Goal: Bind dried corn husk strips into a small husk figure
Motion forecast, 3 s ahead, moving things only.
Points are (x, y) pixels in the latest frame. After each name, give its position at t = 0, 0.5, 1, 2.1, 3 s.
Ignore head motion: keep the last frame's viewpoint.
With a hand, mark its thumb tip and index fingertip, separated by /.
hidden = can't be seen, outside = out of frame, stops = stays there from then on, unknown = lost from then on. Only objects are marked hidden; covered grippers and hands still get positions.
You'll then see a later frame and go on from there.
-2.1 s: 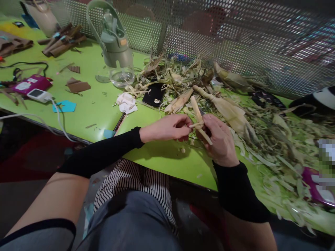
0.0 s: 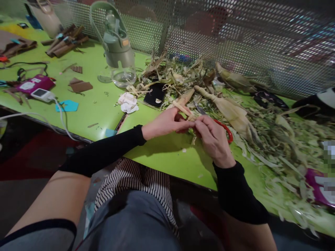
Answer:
small corn husk figure with binding strip: (190, 117) (189, 115) (184, 114) (184, 126) (192, 137)
left hand: (196, 122)/(190, 116) (194, 118)/(190, 116) (189, 113)/(188, 113) (192, 132)/(184, 130) (202, 142)/(184, 146)
right hand: (192, 119)/(195, 131) (187, 123)/(187, 132) (187, 120)/(187, 130) (188, 120)/(196, 131) (192, 114)/(190, 125)

